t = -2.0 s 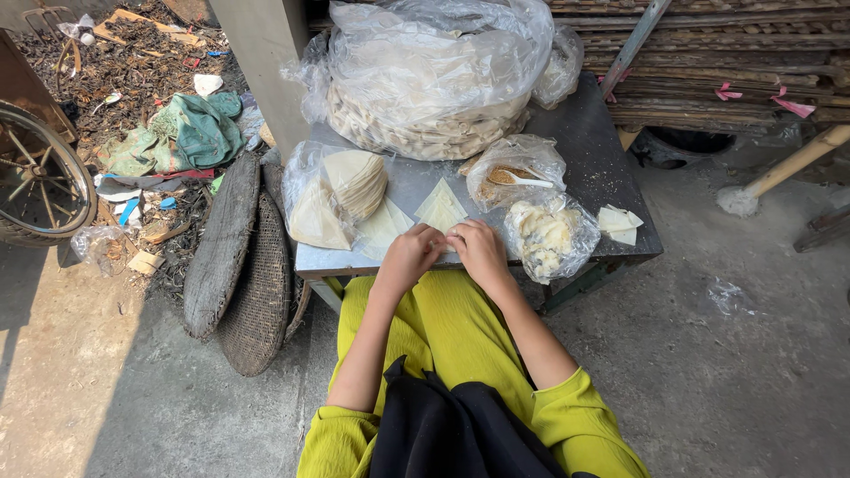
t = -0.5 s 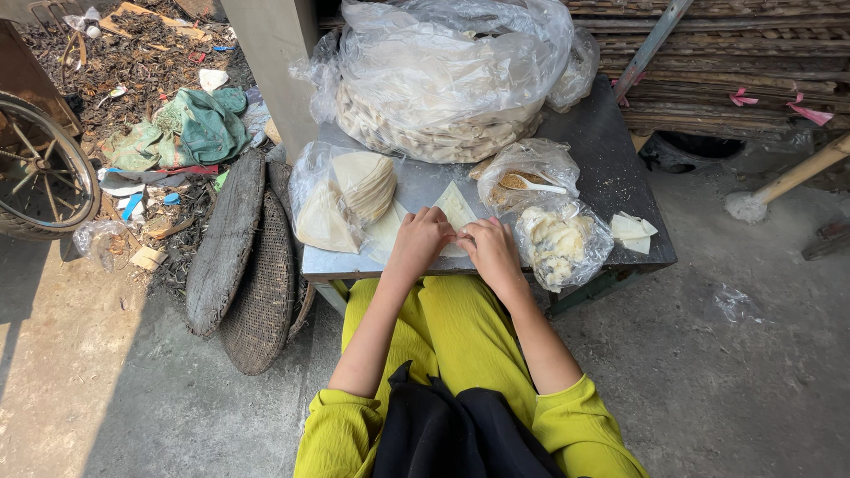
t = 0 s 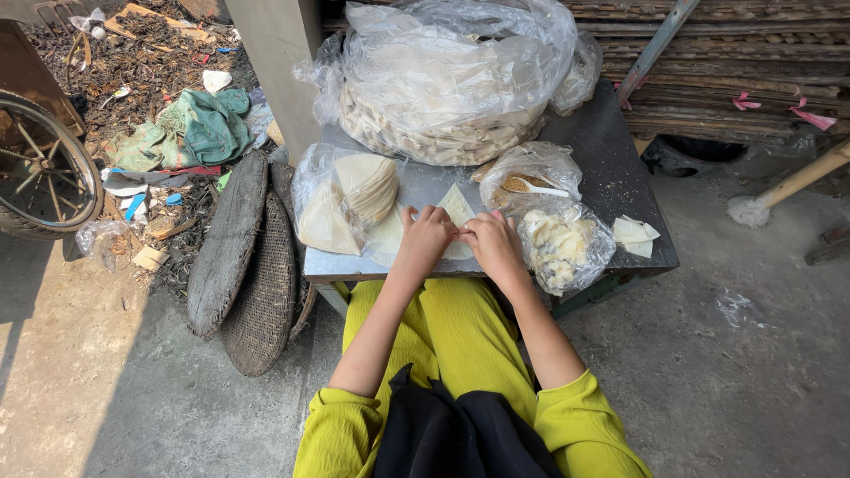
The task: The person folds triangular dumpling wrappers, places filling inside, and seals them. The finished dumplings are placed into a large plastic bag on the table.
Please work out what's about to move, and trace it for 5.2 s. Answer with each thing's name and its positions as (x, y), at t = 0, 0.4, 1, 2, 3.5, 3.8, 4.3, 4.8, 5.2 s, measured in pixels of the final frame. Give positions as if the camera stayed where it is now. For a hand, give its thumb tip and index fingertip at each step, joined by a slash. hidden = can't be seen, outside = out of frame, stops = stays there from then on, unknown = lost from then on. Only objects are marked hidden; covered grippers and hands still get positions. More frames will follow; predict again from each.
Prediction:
white plastic spoon: (541, 190) (541, 190) (541, 190) (541, 190) (478, 234) (480, 233) (481, 232) (500, 222) (540, 189)
left hand: (456, 237)/(452, 233) (454, 236)/(451, 230) (450, 233)/(453, 215) (442, 261)/(443, 251) (441, 252)/(440, 248) (441, 252)/(441, 248) (442, 253)/(442, 248) (445, 254)/(446, 245) (446, 256)/(453, 243)
right hand: (463, 237)/(464, 231) (462, 240)/(464, 227) (473, 238)/(466, 216) (552, 136)/(545, 131) (496, 232)/(494, 228) (497, 232)/(496, 227) (498, 231)/(498, 227) (519, 226)/(521, 224) (553, 194)/(558, 190)

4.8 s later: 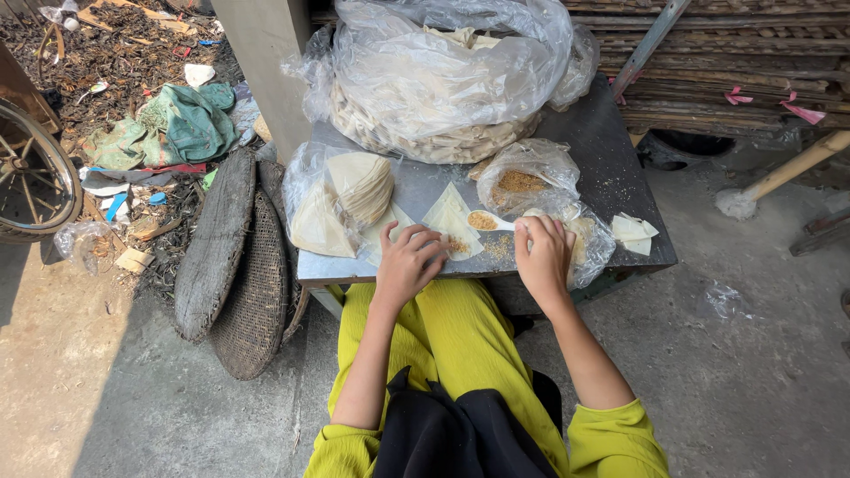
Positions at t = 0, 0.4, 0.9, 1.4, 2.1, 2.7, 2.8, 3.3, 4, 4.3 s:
white plastic spoon: (498, 223) (538, 188) (548, 187) stops
triangular dumpling wrapper: (458, 243) (459, 243) (459, 242) (455, 245) (453, 235) (454, 232) (454, 231) (454, 226) (452, 223) (451, 218)
left hand: (442, 257)/(444, 248) (444, 259)/(451, 246) (446, 259)/(448, 248) (446, 250)/(443, 244) (449, 243)/(449, 237) (449, 242)/(449, 231) (448, 243)/(449, 233) (447, 238)/(446, 227) (450, 240)/(445, 219) (437, 244)/(440, 225)
right hand: (518, 227)/(519, 225) (551, 193)/(556, 189) (474, 250)/(479, 242) (457, 259)/(458, 243) (457, 244)/(460, 239) (459, 233)/(460, 230) (460, 234)/(459, 229) (458, 236)/(457, 225) (468, 229)/(457, 212) (465, 231)/(451, 203)

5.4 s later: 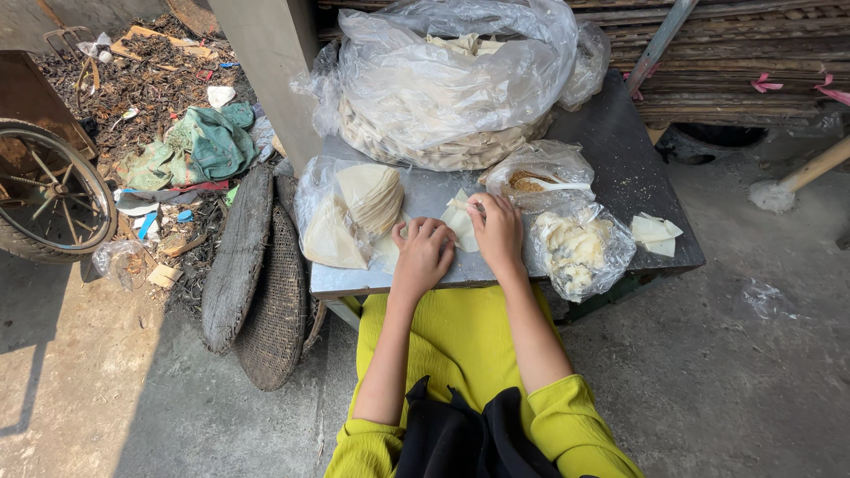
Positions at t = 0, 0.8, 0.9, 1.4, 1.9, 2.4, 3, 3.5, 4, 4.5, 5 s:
white plastic spoon: (559, 186) (559, 186) (553, 187) (550, 182) (553, 184) (546, 180) (491, 248) (482, 248) (543, 187) (553, 187) (553, 187)
triangular dumpling wrapper: (475, 208) (518, 238) stops
triangular dumpling wrapper: (464, 234) (473, 238) (475, 241) (474, 246) (474, 245) (479, 244) (478, 257) (473, 259) (470, 254) stops
left hand: (450, 245)/(450, 239) (459, 249)/(458, 244) (459, 249)/(458, 245) (459, 247)/(460, 245) (453, 257)/(459, 250) (464, 261)/(466, 254) (461, 268)/(460, 265) (465, 271)/(458, 266) (461, 274)/(462, 256) (458, 272)/(460, 265) (460, 257)/(459, 250)
right hand: (468, 209)/(472, 200) (555, 213)/(560, 202) (564, 191)/(569, 180) (565, 185)/(573, 173) (567, 183)/(571, 180) (565, 179)/(561, 178) (515, 252)/(507, 241) (512, 266)/(501, 254) (557, 208)/(566, 191) (482, 273)/(478, 254) (470, 252)/(472, 248)

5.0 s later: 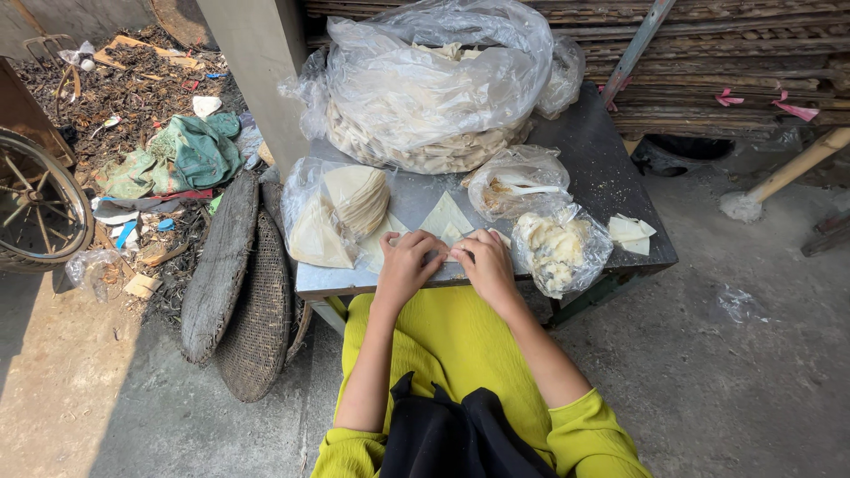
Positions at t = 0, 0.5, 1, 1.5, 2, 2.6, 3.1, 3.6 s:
right hand: (453, 251)/(455, 248) (458, 248)/(456, 245) (455, 249)/(456, 244) (459, 250)/(459, 244) (460, 256)/(461, 250) (459, 256)/(463, 250) (458, 253)/(460, 247) (473, 256)/(460, 236)

